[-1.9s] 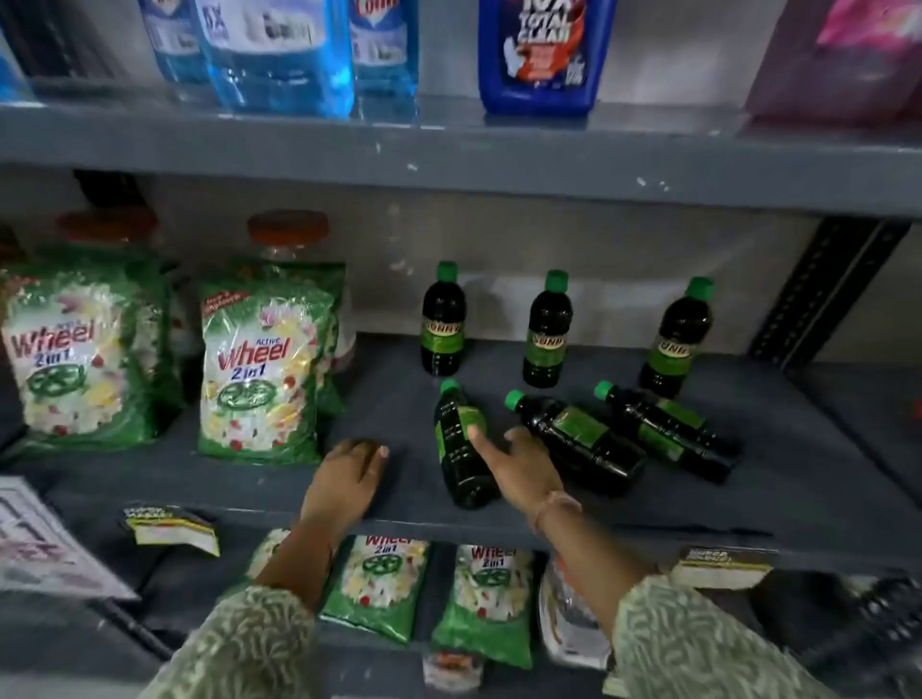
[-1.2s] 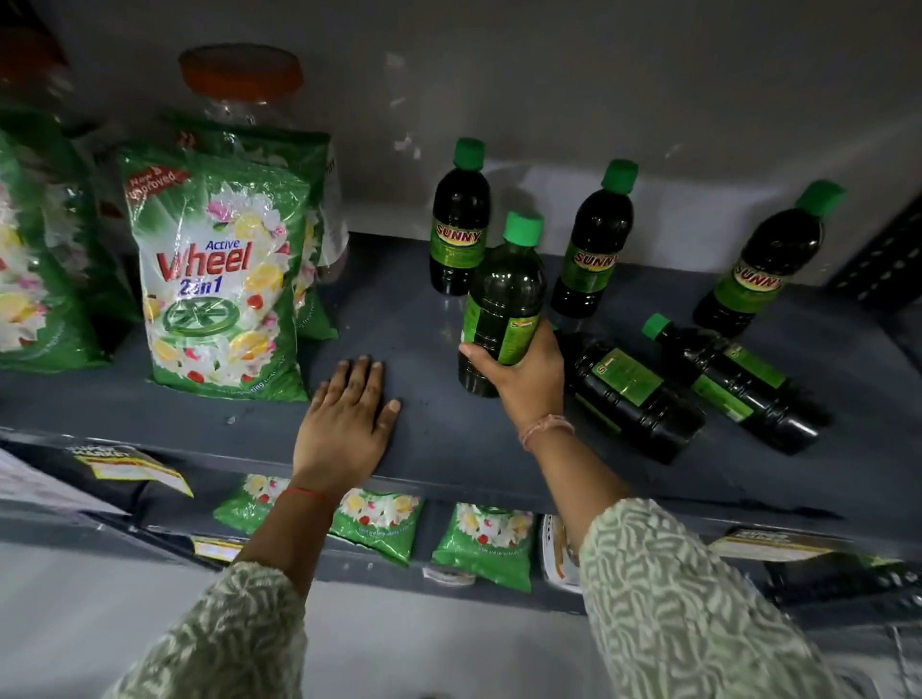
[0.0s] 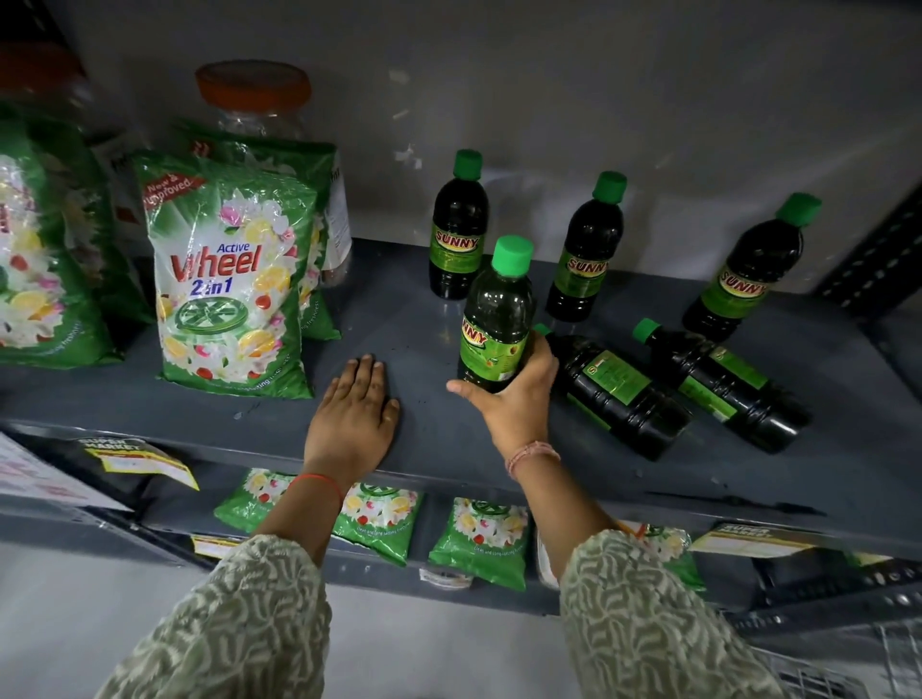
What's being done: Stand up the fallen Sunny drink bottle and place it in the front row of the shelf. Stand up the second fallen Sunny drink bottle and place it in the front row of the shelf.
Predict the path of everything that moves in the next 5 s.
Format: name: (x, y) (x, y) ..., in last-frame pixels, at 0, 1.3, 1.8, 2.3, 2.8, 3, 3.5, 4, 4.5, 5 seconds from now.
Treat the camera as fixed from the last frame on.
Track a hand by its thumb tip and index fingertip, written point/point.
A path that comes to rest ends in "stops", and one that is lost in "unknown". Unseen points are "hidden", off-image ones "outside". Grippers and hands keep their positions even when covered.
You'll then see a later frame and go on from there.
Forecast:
dark Sunny bottle with green cap: (497, 320) (495, 317) (497, 366) (495, 388) stops
dark Sunny bottle with green cap: (612, 389) (612, 389) (612, 389) (612, 389) (599, 322) (611, 320) (609, 321) (598, 324) stops
left hand: (391, 394)/(376, 356) (392, 393)/(375, 354) (392, 395)/(376, 357) (400, 392)/(388, 355) (415, 393)/(404, 358) stops
right hand: (448, 384)/(521, 336) (462, 389)/(518, 340) (463, 444)/(506, 409) (550, 409)/(623, 351) (562, 359)/(625, 332) (553, 345)/(624, 326) (550, 364)/(628, 325) (583, 384)/(605, 341) (576, 395)/(596, 352) (561, 395)/(587, 361)

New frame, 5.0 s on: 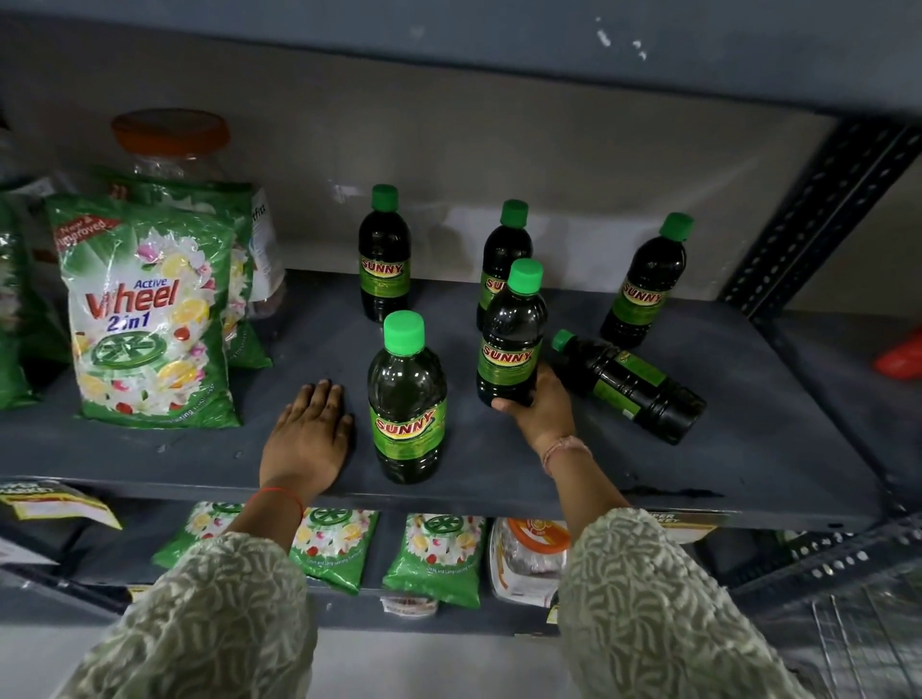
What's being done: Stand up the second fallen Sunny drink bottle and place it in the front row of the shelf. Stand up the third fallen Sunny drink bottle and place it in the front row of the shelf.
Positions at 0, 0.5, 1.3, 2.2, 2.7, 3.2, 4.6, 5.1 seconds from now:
dark Sunny bottle with green cap: (511, 336) (511, 336) (517, 404) (512, 411) stops
dark Sunny bottle with green cap: (630, 385) (630, 385) (630, 385) (598, 358) (600, 338) (591, 340) (589, 346) (607, 408)
left hand: (346, 412)/(335, 379) (346, 412)/(335, 379) (346, 417)/(336, 384) (350, 429)/(344, 395) stops
right hand: (487, 406)/(511, 372) (484, 453)/(559, 383) (479, 474)/(512, 444) (579, 387)/(622, 357) (548, 374)/(610, 346) (559, 394)/(598, 369) (540, 417)/(615, 371) (560, 474)/(604, 445)

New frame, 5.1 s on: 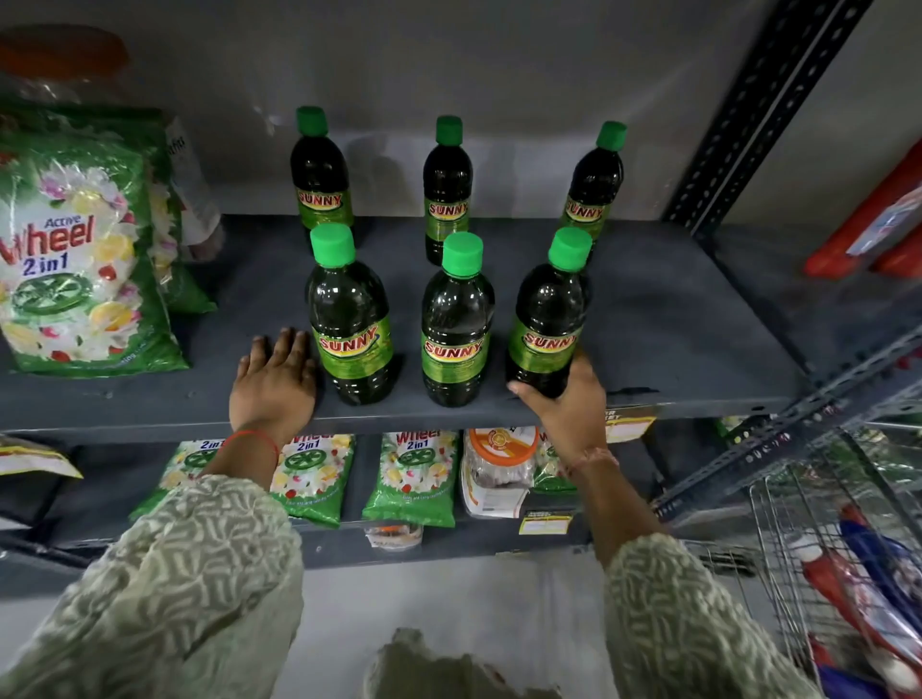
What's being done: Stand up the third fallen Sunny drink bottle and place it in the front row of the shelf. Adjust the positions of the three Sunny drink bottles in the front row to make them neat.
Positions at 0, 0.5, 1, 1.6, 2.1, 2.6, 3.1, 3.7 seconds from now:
dark Sunny bottle with green cap: (349, 319) (349, 319) (349, 319) (349, 319) (349, 319) (349, 319) (291, 323) (281, 324)
dark Sunny bottle with green cap: (457, 323) (457, 323) (450, 323) (477, 324) (481, 323) (490, 322) (482, 322) (479, 324)
dark Sunny bottle with green cap: (549, 317) (551, 320) (571, 330) (669, 329) (670, 327) (680, 328) stops
left hand: (308, 359)/(301, 327) (353, 410)/(343, 412) (467, 412)/(422, 367) (499, 401)/(450, 378) (505, 399)/(453, 373) (402, 395)/(298, 360) (338, 395)/(294, 370) (329, 406)/(283, 374)
right hand: (509, 383)/(551, 355) (510, 387)/(551, 360) (533, 398)/(568, 367) (622, 398)/(652, 374) (622, 395)/(651, 368) (489, 422)/(538, 354) (459, 404)/(489, 367) (459, 406)/(489, 369)

